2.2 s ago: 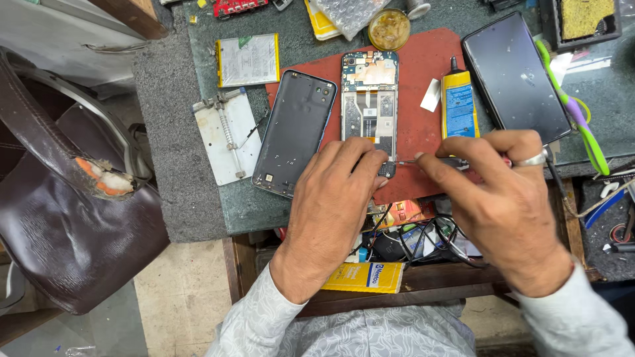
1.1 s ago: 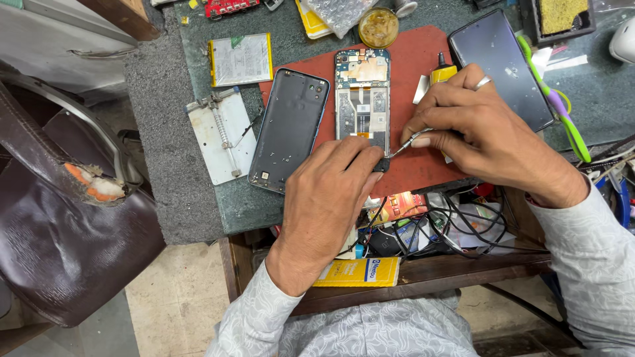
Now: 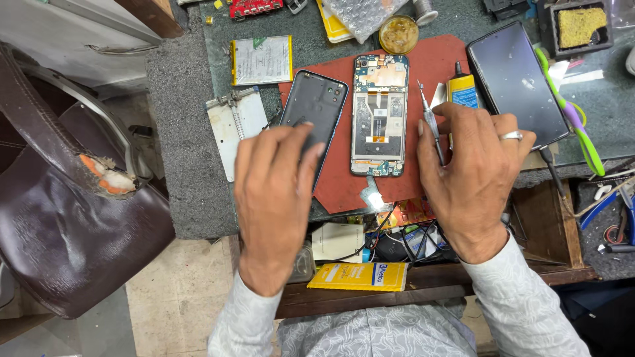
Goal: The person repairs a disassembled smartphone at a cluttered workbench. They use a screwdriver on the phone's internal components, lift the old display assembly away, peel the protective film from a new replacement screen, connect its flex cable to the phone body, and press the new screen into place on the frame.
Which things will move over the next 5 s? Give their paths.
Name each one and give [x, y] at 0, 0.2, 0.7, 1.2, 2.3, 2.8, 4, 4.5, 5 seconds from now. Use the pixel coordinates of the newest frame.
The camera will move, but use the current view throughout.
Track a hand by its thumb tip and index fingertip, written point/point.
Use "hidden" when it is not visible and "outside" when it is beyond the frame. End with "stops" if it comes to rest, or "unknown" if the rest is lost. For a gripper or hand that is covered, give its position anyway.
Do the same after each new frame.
phone frame with circuit boards: [379, 115] [379, 115] [379, 115] [379, 115] [380, 114] [376, 118] [380, 141] stops
silver precision screwdriver: [433, 126] [432, 121] [435, 64] [437, 77] stops
small black plastic speaker cover: [302, 123] [290, 138] stops
left hand: [319, 150]/[306, 126] [342, 166]/[334, 143] [364, 193]/[363, 168] [361, 211]/[350, 171] [364, 186]/[339, 137] [375, 156]/[365, 115] [344, 150]/[398, 138] [336, 153]/[395, 142] [338, 156]/[403, 147]
right hand: [428, 127]/[439, 119] [429, 123]/[443, 119] [439, 73]/[453, 67] [405, 182]/[421, 150] [401, 182]/[407, 156] [404, 183]/[409, 160] [409, 207]/[401, 190] [400, 204]/[402, 191] [403, 208]/[407, 198]

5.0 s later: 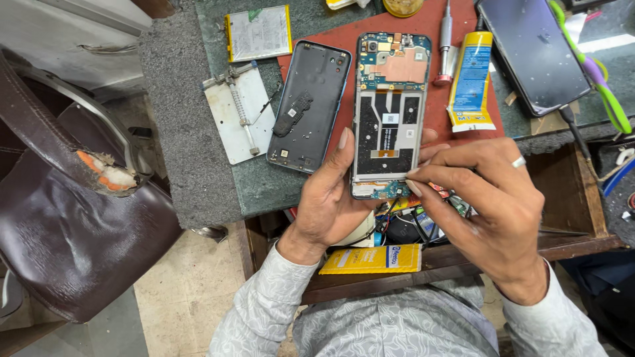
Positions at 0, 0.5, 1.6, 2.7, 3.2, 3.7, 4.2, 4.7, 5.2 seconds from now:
phone frame with circuit boards: [390, 116] [400, 127] [419, 156] [432, 163] [428, 168] [429, 172] [418, 186] [422, 196] [426, 198]
left hand: [344, 132]/[411, 120] [354, 140]/[420, 134] [371, 166]/[424, 153] [392, 180]/[433, 148] [376, 172]/[432, 162] [374, 179]/[416, 163] [383, 178]/[420, 154] [402, 185]/[422, 163] [411, 188]/[424, 170]
right hand: [415, 184]/[419, 170] [431, 184]/[439, 168] [450, 158]/[468, 159] [442, 155]/[463, 146] [441, 169]/[457, 166] [438, 182]/[454, 174] [429, 199]/[435, 185] [433, 208]/[436, 195] [434, 202]/[442, 197]

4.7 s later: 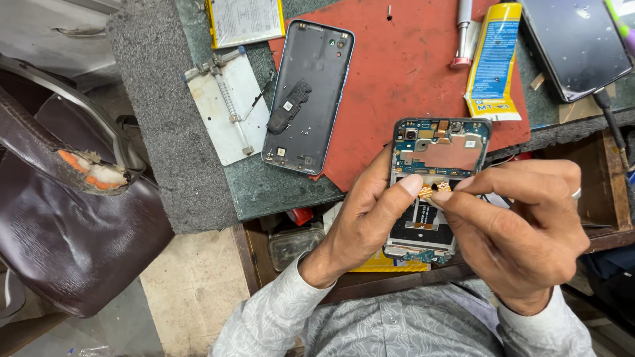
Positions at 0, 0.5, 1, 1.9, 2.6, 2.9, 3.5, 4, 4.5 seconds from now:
phone frame with circuit boards: [433, 191] [438, 194] [439, 195] [435, 193] [431, 195] [433, 195] [429, 186] [420, 164] [391, 137]
left hand: [411, 180]/[433, 154] [421, 184]/[435, 162] [422, 185]/[433, 160] [417, 181]/[431, 158] [416, 183]/[430, 160] [416, 180]/[431, 161] [411, 174]/[430, 150] [376, 148]/[445, 146] [358, 150]/[407, 101]
right hand: [444, 203]/[449, 192] [446, 197]/[456, 193] [445, 200]/[452, 194] [439, 199]/[446, 189] [438, 204]/[442, 191] [438, 205]/[443, 192] [443, 185]/[447, 181] [470, 167]/[491, 158] [411, 225]/[476, 144]

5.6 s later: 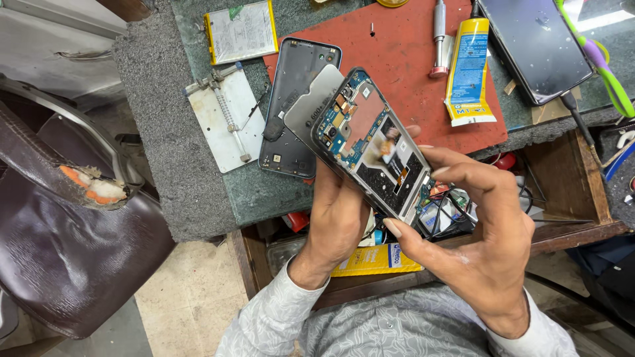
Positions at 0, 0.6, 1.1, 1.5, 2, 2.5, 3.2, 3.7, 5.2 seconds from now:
phone frame with circuit boards: [373, 149] [370, 153] [365, 159] [368, 160] [387, 169] [535, 136] [418, 109] stops
silver-backed display with orange flex cable: [314, 109] [307, 109] [303, 97] [309, 98] [316, 116] [316, 124] [333, 147] [345, 161] [359, 174]
left hand: [361, 155]/[369, 116] [380, 170]/[378, 123] [379, 164]/[371, 114] [384, 169]/[376, 118] [367, 166]/[356, 124] [346, 138]/[331, 92] [367, 195]/[339, 120] [395, 243]/[365, 146] [382, 255]/[389, 184]
right hand: [390, 222]/[445, 170] [390, 223]/[436, 165] [437, 195]/[440, 157] [438, 191]/[442, 159] [464, 207]/[461, 158] [544, 184]/[551, 155] [448, 136]/[460, 108] [444, 216]/[445, 192] [413, 216]/[418, 202]

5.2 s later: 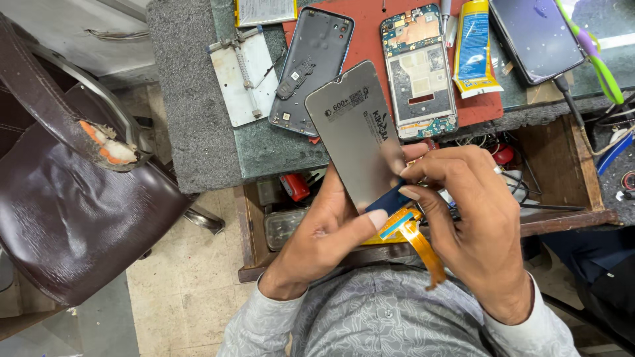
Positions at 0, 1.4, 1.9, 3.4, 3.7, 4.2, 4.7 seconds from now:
silver-backed display with orange flex cable: [361, 139] [358, 126] [396, 90] [382, 96] [380, 99] [375, 101] [378, 104]
left hand: [377, 211]/[389, 149] [373, 172]/[369, 127] [380, 186]/[388, 180] [392, 186]/[388, 183] [391, 187]/[384, 185] [388, 185]/[384, 183] [387, 191]/[383, 188]
right hand: [410, 186]/[416, 169] [439, 202]/[441, 153] [412, 135]/[441, 71] [423, 181]/[394, 161] [422, 182]/[393, 160] [416, 180]/[391, 158] [469, 166]/[468, 149]

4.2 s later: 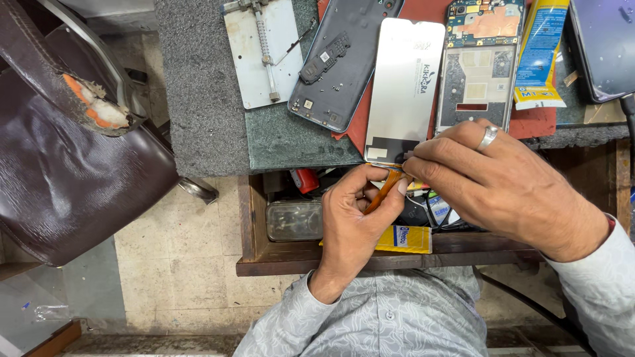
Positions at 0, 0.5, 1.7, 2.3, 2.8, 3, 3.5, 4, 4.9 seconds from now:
silver-backed display with orange flex cable: [404, 92] [404, 94] [402, 103] [409, 128] [424, 126] [431, 132] [413, 135] [413, 138] [425, 145]
left hand: [404, 185]/[399, 182] [400, 191]/[395, 186] [346, 150]/[406, 159] [347, 114]/[445, 117] [352, 117]/[462, 122] [363, 119]/[466, 126] [345, 125]/[462, 124] [345, 129]/[461, 127] [369, 124]/[460, 151]
right hand: [437, 186]/[413, 160] [494, 176]/[498, 160] [416, 198]/[408, 185] [408, 275]/[427, 272] [492, 239]/[504, 229] [450, 255]/[482, 230] [424, 281]/[422, 268] [424, 290]/[420, 276] [415, 274]/[435, 253]

